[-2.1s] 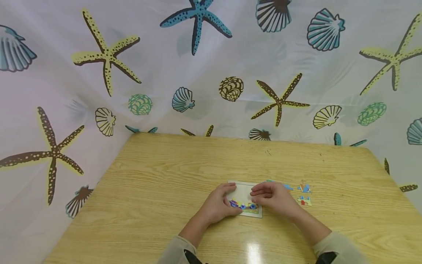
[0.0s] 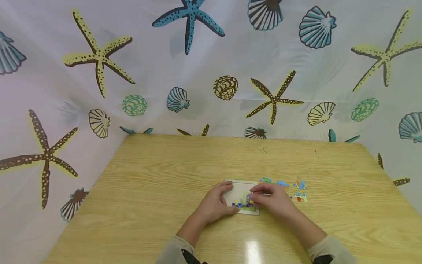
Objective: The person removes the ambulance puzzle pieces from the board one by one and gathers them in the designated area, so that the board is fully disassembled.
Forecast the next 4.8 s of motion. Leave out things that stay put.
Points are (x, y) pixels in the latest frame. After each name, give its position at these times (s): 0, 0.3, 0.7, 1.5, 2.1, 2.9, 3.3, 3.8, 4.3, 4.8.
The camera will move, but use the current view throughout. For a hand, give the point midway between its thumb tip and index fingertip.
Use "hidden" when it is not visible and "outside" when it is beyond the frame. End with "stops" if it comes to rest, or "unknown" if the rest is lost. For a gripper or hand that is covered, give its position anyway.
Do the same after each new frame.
puzzle piece with purple and blue pattern: (248, 199) (260, 201) (267, 205) (266, 209) stops
edge puzzle piece with blue wheel: (240, 205) (240, 205) (240, 205) (240, 205) (240, 205) (239, 206) (237, 205) (243, 204) (260, 204) (277, 206)
right hand: (235, 189) (245, 191) (252, 194) (250, 198) (239, 190) (228, 194) (228, 194) (234, 191) (249, 192) (263, 194)

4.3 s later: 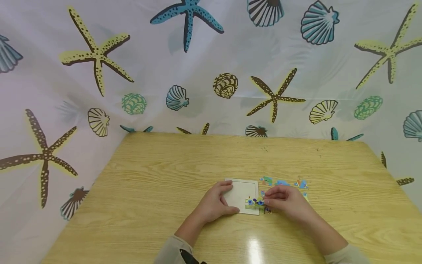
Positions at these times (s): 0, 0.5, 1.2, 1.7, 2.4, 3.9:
edge puzzle piece with blue wheel: (260, 204) (277, 206) (284, 210) stops
right hand: (248, 192) (264, 193) (268, 199) (267, 192) (243, 189) (232, 192)

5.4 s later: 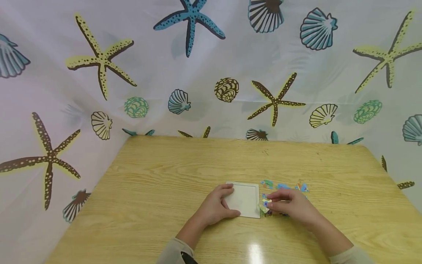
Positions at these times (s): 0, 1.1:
corner puzzle piece with blue wheel and green grass: (265, 205) (303, 214)
right hand: (251, 194) (283, 204)

